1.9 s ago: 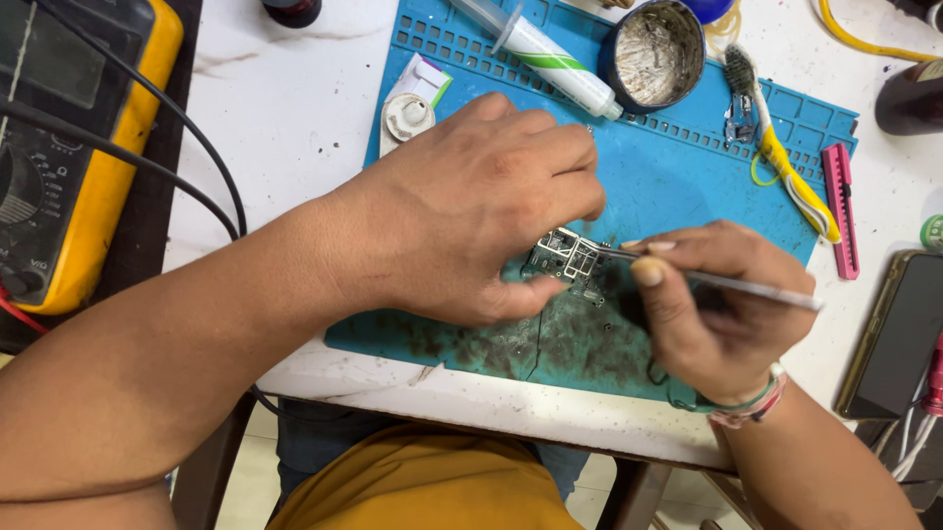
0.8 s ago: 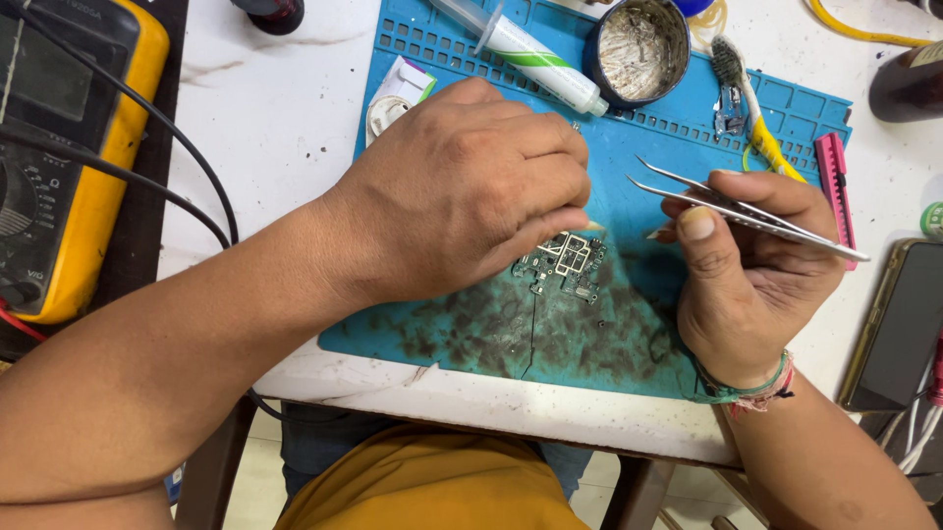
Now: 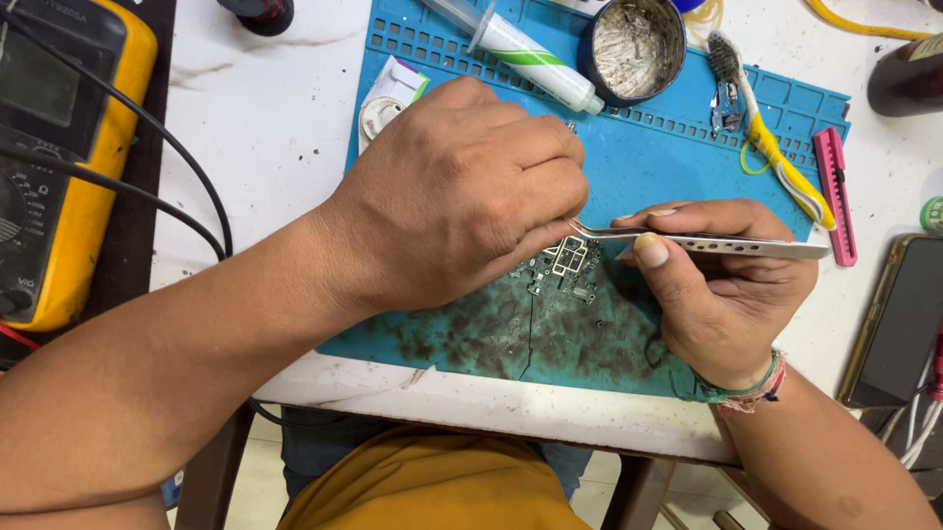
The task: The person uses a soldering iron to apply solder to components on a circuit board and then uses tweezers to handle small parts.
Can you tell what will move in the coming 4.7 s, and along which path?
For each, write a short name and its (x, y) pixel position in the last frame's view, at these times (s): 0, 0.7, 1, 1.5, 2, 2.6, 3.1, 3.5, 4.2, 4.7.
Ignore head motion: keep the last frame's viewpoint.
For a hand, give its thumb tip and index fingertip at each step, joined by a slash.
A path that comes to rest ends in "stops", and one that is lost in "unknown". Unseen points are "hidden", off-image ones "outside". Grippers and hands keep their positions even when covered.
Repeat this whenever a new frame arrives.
curved metal tweezers: (701, 244) (700, 244) (700, 245) (698, 246) (703, 260) (643, 275) stops
left hand: (574, 227)/(555, 207) (576, 232)/(554, 213) (577, 228)/(553, 214) (575, 227)/(543, 219) (536, 274)/(573, 191) (512, 284)/(525, 209) (512, 282)/(518, 218) stops
right hand: (652, 237)/(667, 228) (654, 239)/(667, 230) (651, 238)/(665, 232) (649, 238)/(663, 236) (639, 246)/(654, 235) (589, 254)/(603, 249) (590, 253)/(602, 248) (592, 254)/(606, 249) (589, 257)/(599, 254) (586, 255)/(598, 249)

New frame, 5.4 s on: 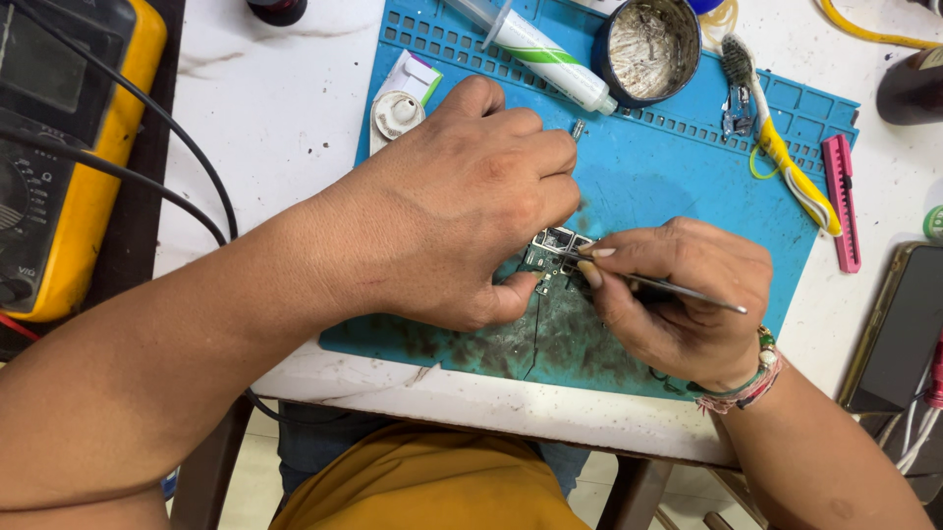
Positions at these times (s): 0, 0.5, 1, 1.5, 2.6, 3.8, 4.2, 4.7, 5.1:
curved metal tweezers: (651, 281) (650, 282) (651, 281) (655, 278) (710, 255) (688, 220) (799, 223) (734, 233) (756, 233)
small green circuit board: (558, 253) (560, 254) (558, 254) (558, 254) (616, 213) stops
left hand: (523, 281)/(528, 220) (523, 283)/(532, 220) (523, 282)/(530, 220) (522, 281)/(532, 221) (573, 153)/(554, 145) (585, 142)/(542, 139) (570, 155)/(558, 146) (580, 209)/(565, 195) (592, 215)/(568, 200)
right hand: (597, 266)/(610, 262) (595, 265)/(610, 259) (599, 264)/(610, 259) (600, 261)/(611, 256) (652, 225)/(655, 204) (608, 239)/(659, 199) (747, 197)/(740, 179) (689, 226)/(700, 179) (713, 234)/(726, 200)

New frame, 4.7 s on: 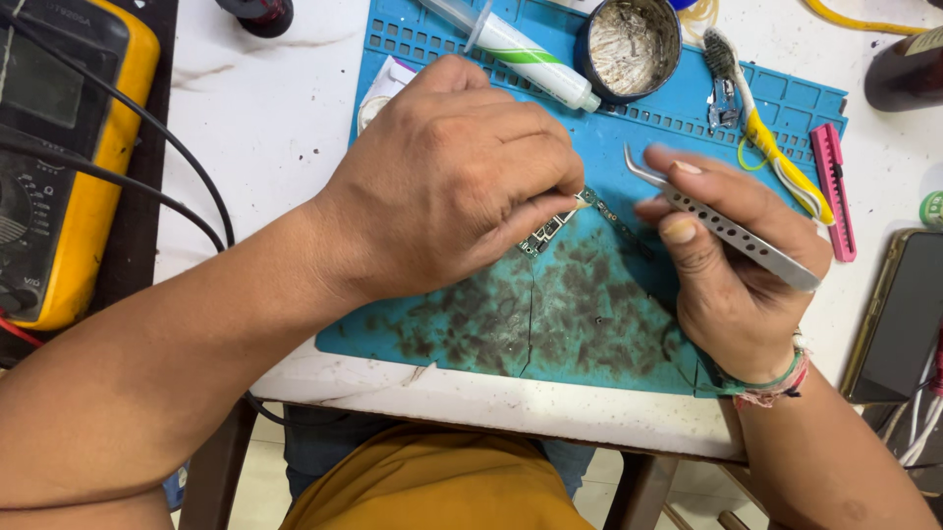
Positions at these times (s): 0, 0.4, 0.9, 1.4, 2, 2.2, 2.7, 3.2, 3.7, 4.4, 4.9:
curved metal tweezers: (719, 224) (741, 224) (744, 228) (720, 222) (707, 225) (707, 226) (707, 226) (703, 231) (672, 232) (665, 232) (664, 234)
left hand: (567, 204)/(551, 192) (579, 210)/(554, 196) (578, 215)/(562, 195) (581, 215)/(561, 196) (593, 225)/(569, 205) (589, 222)/(566, 206) (590, 222)/(562, 211) (554, 285)/(561, 162) (535, 274)/(553, 178) stops
right hand: (675, 218)/(684, 173) (699, 226)/(712, 193) (698, 227)/(718, 199) (670, 228)/(672, 210) (656, 232)/(653, 217) (656, 232)/(655, 217) (651, 227)/(653, 220) (640, 219)/(651, 205) (612, 220)/(624, 203) (608, 221)/(620, 204) (606, 223)/(617, 206)

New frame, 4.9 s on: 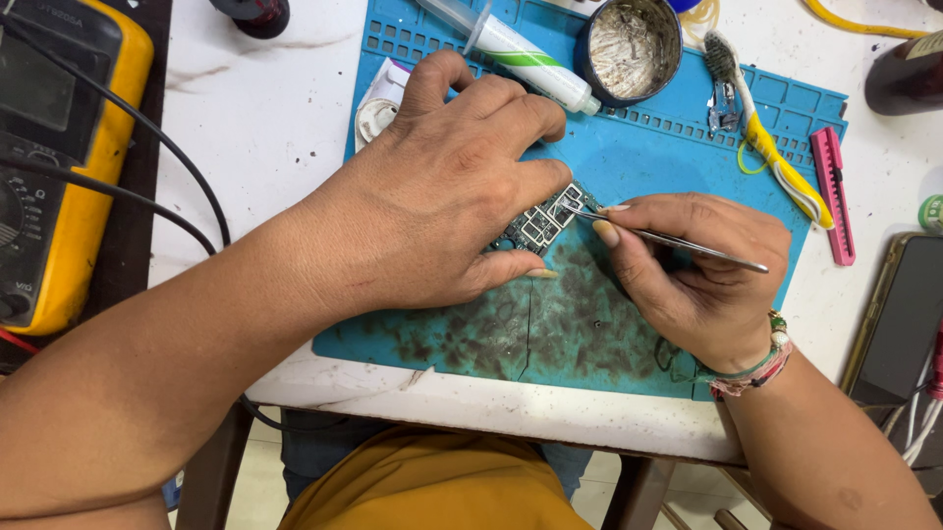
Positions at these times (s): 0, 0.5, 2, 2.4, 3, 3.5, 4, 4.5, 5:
curved metal tweezers: (666, 240) (671, 240) (670, 238) (700, 245) (658, 279) (646, 288) (637, 292) stops
small green circuit board: (550, 218) (551, 220) (550, 220) (542, 230) (532, 240) stops
left hand: (531, 278)/(551, 180) (532, 278)/(552, 181) (531, 276)/(544, 185) (507, 271)/(563, 196) (501, 270)/(519, 192) stops
right hand: (607, 228)/(619, 211) (611, 226)/(625, 215) (613, 225)/(625, 215) (633, 235)/(645, 226) (604, 264)/(614, 258) (592, 272)/(600, 267) stops

